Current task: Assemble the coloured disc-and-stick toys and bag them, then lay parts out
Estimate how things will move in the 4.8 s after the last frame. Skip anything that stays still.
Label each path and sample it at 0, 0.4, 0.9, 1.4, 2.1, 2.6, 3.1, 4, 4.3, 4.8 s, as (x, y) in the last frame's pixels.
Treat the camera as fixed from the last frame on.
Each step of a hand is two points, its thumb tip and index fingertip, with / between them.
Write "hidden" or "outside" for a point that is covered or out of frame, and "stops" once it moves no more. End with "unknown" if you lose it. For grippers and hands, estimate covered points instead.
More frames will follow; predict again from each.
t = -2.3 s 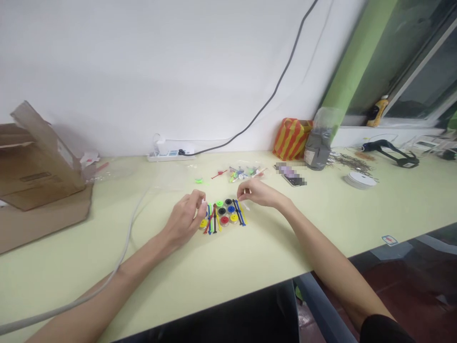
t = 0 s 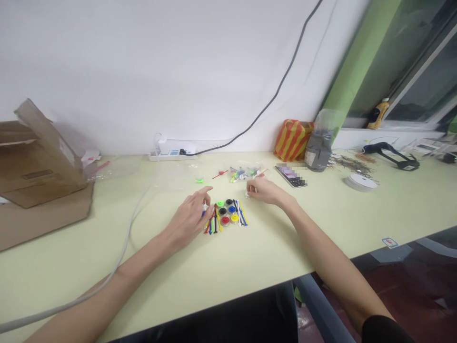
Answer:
green plastic stick: (200, 181) (200, 181) (200, 181) (206, 178) (218, 202) (210, 196) (216, 204) (230, 184) (253, 177) (260, 191)
green plastic disc: (200, 180) (200, 180) (200, 180) (206, 178) (213, 199) (213, 199) (209, 203) (205, 217) (207, 214) (208, 212)
left hand: (211, 207)/(215, 189) (211, 207)/(215, 190) (211, 209)/(219, 196) (206, 207)/(214, 198) (213, 204)/(215, 195) (213, 205)/(218, 193) (211, 207)/(213, 203) (211, 211)/(213, 218) (212, 211)/(213, 215) (212, 212)/(214, 215)
right hand: (250, 195)/(250, 195) (246, 196)/(246, 198) (219, 187)/(211, 180) (204, 175)/(200, 174) (217, 200)/(212, 196) (214, 202)/(214, 197) (214, 206)/(210, 205) (227, 191)/(232, 196) (254, 181)/(255, 184) (260, 189)/(258, 190)

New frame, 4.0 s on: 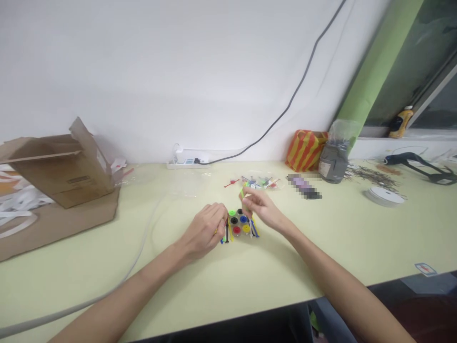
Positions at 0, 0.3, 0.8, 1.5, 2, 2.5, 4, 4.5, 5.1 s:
green plastic stick: (243, 193) (265, 186) (272, 201) (264, 197) (263, 202) (257, 217) (256, 224) stops
green plastic disc: (218, 225) (220, 222) (221, 220) (222, 219) (222, 218) (223, 218) (247, 204) (262, 214) (261, 214)
left hand: (224, 220)/(226, 227) (224, 220)/(226, 223) (225, 220)/(226, 223) (226, 218)/(225, 223) (227, 219)/(225, 223) (227, 219)/(225, 222) (228, 219)/(229, 208) stops
right hand: (240, 200)/(245, 206) (266, 191)/(267, 193) (272, 199)/(270, 200) (273, 195)/(268, 195) (268, 198)/(264, 199) (259, 212)/(258, 214) (249, 208)/(248, 208) (264, 215)/(264, 213) (262, 212)/(264, 211)

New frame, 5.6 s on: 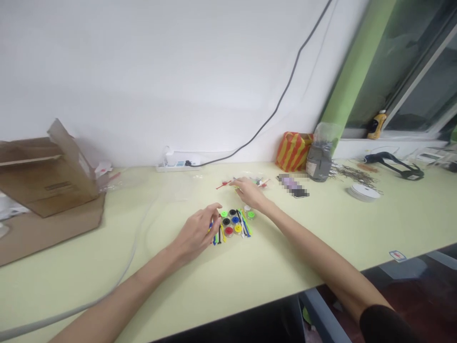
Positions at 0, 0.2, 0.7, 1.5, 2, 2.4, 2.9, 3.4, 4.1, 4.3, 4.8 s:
red plastic stick: (223, 185) (222, 186) (208, 191) (217, 208) (222, 205) (220, 208) (251, 198) (251, 201) (255, 194) (253, 194) (249, 198)
red plastic disc: (225, 183) (224, 184) (210, 192) (219, 212) (220, 215) stops
left hand: (218, 219)/(223, 209) (216, 218)/(221, 208) (209, 210)/(207, 196) (222, 220)/(217, 197) (220, 218)/(222, 216) (220, 220)/(219, 224) stops
right hand: (238, 190)/(229, 186) (228, 183)/(221, 182) (215, 193)/(213, 184) (220, 207)/(220, 210) (221, 210)/(225, 213) (220, 213)/(223, 217) (253, 197)/(256, 199) (252, 202)/(253, 204) (262, 199)/(259, 199) (261, 200)/(258, 199) (255, 200)/(254, 202)

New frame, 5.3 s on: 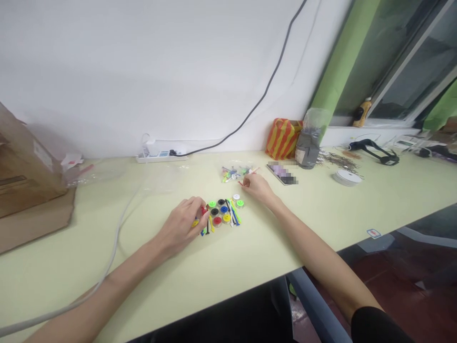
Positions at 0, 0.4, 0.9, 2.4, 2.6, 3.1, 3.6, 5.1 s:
red plastic stick: (243, 184) (245, 189) (232, 205) (232, 213) stops
red plastic disc: (204, 210) (203, 209) (205, 209) (248, 210) (247, 211) (243, 209) stops
clear plastic bag: (233, 172) (233, 172) (233, 172) (233, 172) (233, 172) (233, 172) (233, 172) (219, 174)
left hand: (207, 213)/(203, 215) (207, 213)/(203, 215) (208, 212)/(204, 215) (205, 210)/(208, 197) stops
right hand: (246, 187)/(245, 187) (247, 188)/(245, 190) (232, 205)/(233, 206) (251, 213)/(249, 211) (250, 219)/(250, 212) (244, 212)/(246, 204) (246, 181)/(236, 180) (223, 173)/(225, 175)

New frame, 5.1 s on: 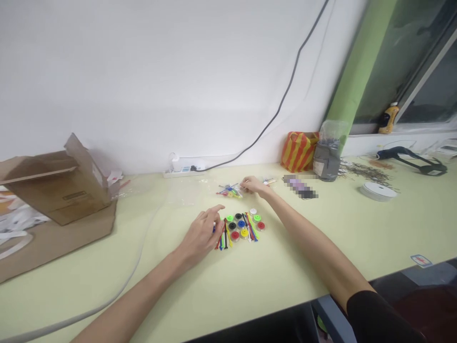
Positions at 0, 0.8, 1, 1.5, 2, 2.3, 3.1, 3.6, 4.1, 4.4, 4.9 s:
clear plastic bag: (236, 187) (221, 169) (197, 183) (188, 192) (184, 192) stops
yellow plastic stick: hidden hidden hidden hidden (233, 190) (234, 188) (229, 179) (225, 207) (248, 188) (241, 191) (234, 204)
yellow plastic disc: hidden (234, 191) (234, 191) (234, 191) (234, 191) (234, 190) (228, 182) (223, 215) stops
left hand: (221, 222)/(226, 210) (216, 210)/(222, 216) (210, 203)/(214, 202) (199, 201)/(200, 207) (180, 196)/(177, 206) (178, 199)/(181, 200) (205, 205)/(206, 198) (227, 222)/(225, 222) (225, 222)/(223, 219) (227, 224)/(225, 219) (228, 228)/(220, 222)
right hand: (240, 186)/(242, 187) (238, 155)/(246, 155) (210, 185)/(221, 171) (210, 193)/(212, 180) (238, 181)/(234, 173) (239, 184)/(234, 182) (231, 185)/(229, 182) (223, 216)/(227, 215) (244, 190)/(248, 191) (238, 199)/(239, 199) (225, 221)/(226, 220)

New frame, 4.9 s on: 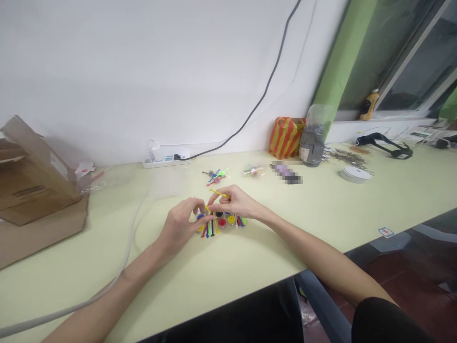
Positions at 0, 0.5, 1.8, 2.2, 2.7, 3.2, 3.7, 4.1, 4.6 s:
yellow plastic stick: (218, 193) (254, 185) (251, 185) (258, 195) (262, 195) (261, 196) (260, 202) (259, 205) (259, 206)
yellow plastic disc: (208, 208) (253, 184) (248, 195) stops
left hand: (213, 217)/(205, 212) (196, 205)/(197, 207) (185, 208)/(180, 216) stops
right hand: (208, 211)/(211, 210) (254, 189)/(254, 189) (251, 187)/(252, 187) (259, 187)/(259, 189) (259, 195)/(258, 195) (257, 197)/(257, 195) (261, 198)/(258, 198) (259, 202)/(257, 202) (260, 204)/(257, 204)

